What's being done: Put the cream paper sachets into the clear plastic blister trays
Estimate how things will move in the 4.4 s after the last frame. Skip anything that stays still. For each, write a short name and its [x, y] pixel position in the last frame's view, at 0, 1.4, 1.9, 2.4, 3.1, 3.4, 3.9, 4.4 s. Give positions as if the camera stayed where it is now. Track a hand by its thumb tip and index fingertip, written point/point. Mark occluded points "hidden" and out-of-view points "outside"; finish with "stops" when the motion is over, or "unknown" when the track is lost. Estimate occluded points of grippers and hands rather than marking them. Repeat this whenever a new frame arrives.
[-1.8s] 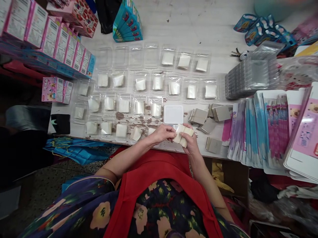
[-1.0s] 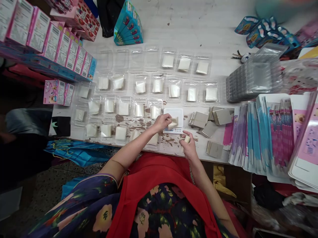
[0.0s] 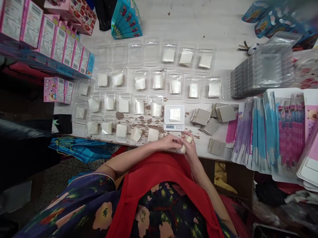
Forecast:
stack of cream paper sachets: [186, 143] [184, 144] [184, 143] [179, 144] [178, 146] [183, 145] stops
left hand: [181, 144]/[180, 145] [181, 147]/[181, 146] [176, 141]/[175, 140] [172, 141]/[172, 141] [168, 125]/[169, 126] [173, 112]/[174, 114] [171, 111]/[171, 107] [180, 150]/[179, 147]
right hand: [181, 138]/[185, 132] [177, 146]/[180, 134] [179, 143]/[183, 132] [175, 148]/[176, 138] [172, 145]/[174, 140] [177, 144]/[179, 138] [178, 144]/[181, 138] [178, 140]/[181, 136]

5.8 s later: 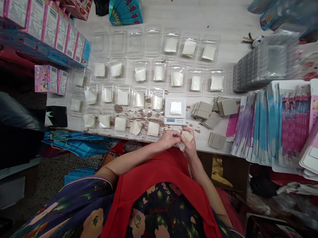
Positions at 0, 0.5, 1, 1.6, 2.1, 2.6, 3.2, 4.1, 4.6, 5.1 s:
stack of cream paper sachets: [187, 138] [186, 136] [186, 135] [190, 138] [185, 140] [184, 143] [188, 144] [186, 138] [184, 125] [182, 123]
small bundle of cream paper sachets: [175, 108] [175, 108] [175, 108] [175, 108] [175, 108] [175, 108] [177, 108] [172, 103] [149, 41] [149, 35]
left hand: [183, 139]/[182, 140] [181, 135]/[178, 136] [172, 122]/[174, 123] [174, 105]/[174, 103] [170, 139]/[171, 139] [167, 126]/[168, 126] [174, 107]/[177, 102] [170, 100]/[171, 96] [148, 43]/[152, 39] [145, 37]/[149, 34]
right hand: [182, 135]/[185, 129] [183, 137]/[186, 127] [179, 135]/[182, 125] [184, 137]/[187, 128] [182, 137]/[185, 131] [181, 139]/[184, 134] [186, 137]/[188, 133] [184, 130]/[187, 127] [183, 118]/[184, 115] [181, 115]/[181, 113]

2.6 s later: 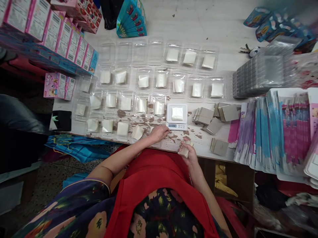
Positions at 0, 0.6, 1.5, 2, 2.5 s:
stack of cream paper sachets: [186, 149] [190, 149] [188, 144] [186, 131] [184, 129]
small bundle of cream paper sachets: [177, 113] [179, 114] [174, 108] [152, 51] [152, 46]
left hand: [169, 131]/[169, 132] [175, 112]/[178, 107] [172, 106]/[173, 102] [151, 53]/[155, 49] [149, 48]/[152, 45]
right hand: [183, 145]/[186, 139] [187, 143]/[189, 139] [186, 136]/[189, 132] [184, 123]/[185, 121] [182, 120]/[183, 119]

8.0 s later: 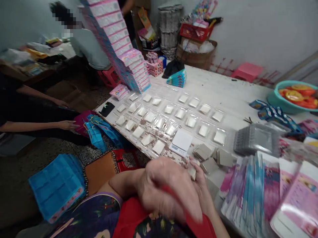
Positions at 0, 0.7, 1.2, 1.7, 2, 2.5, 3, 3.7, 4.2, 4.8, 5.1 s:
stack of cream paper sachets: [192, 171] [205, 168] [202, 171] [181, 158] [171, 162] [178, 161] [181, 168] [181, 169] [177, 165] [179, 168] [183, 168]
small bundle of cream paper sachets: hidden hidden hidden hidden hidden [172, 157] [182, 142] [184, 137] [184, 137] [184, 138] [183, 140]
left hand: [192, 194]/[194, 193] [199, 177]/[199, 175] [196, 169]/[192, 167] [178, 157]/[179, 156] [171, 155]/[171, 154] [174, 152]/[175, 153] [183, 138]/[183, 139] [178, 152]/[177, 152] [174, 171]/[175, 166] [182, 137]/[184, 134] [181, 136]/[184, 135]
right hand: [191, 159]/[191, 157] [199, 163]/[203, 160] [199, 166]/[204, 161] [177, 161]/[185, 153] [169, 161]/[172, 159] [175, 158]/[177, 157] [179, 161]/[181, 160] [183, 162]/[184, 161] [181, 158]/[182, 158] [180, 160]/[182, 160] [183, 160]/[186, 160]

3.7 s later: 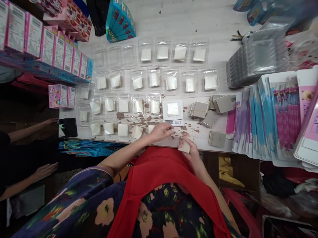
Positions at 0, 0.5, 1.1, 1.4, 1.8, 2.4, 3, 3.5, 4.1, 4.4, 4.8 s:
stack of cream paper sachets: [186, 145] [180, 144] [183, 145] [186, 142] [186, 137] [180, 122] [178, 111] [184, 120] [188, 129] stops
small bundle of cream paper sachets: [173, 109] [173, 109] [174, 109] [174, 112] [172, 112] [123, 54] [128, 55] stops
left hand: [175, 131]/[174, 130] [180, 152]/[179, 145] [171, 109]/[172, 104] [169, 109]/[172, 105] [173, 112]/[174, 112] [122, 56]/[121, 51] [134, 59]/[135, 58] [184, 128]/[182, 123] [188, 132]/[188, 127] [194, 138]/[189, 130] [191, 137]/[186, 132]
right hand: [184, 138]/[185, 135] [180, 136]/[181, 133] [180, 137]/[182, 134] [183, 135]/[186, 131] [183, 130]/[186, 127] [180, 116]/[180, 115] [185, 104]/[180, 105] [192, 113]/[185, 114] [198, 126]/[193, 121] [198, 126]/[192, 121] [195, 127]/[190, 121]

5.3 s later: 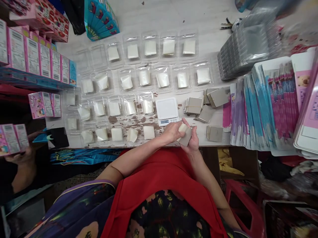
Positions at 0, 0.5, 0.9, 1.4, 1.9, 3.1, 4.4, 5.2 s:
stack of cream paper sachets: [183, 129] [177, 126] [172, 129] [168, 111] [167, 109] [167, 110] [125, 75] [96, 55]
grey cardboard square: [186, 138] [184, 141] [180, 136] [184, 146] [185, 148] [184, 144] [176, 137] [173, 129]
left hand: [184, 133]/[184, 130] [180, 124]/[178, 122] [169, 125]/[170, 124] [163, 105]/[165, 104] [150, 117]/[150, 116] [163, 107]/[166, 104] [124, 75]/[121, 75] [95, 56]/[88, 44]
right hand: [196, 125]/[183, 119] [179, 130]/[179, 127] [175, 133]/[178, 135] [180, 135]/[181, 136] [181, 136]/[183, 137] [182, 134]/[183, 133] [172, 126]/[175, 126] [170, 118]/[172, 121]

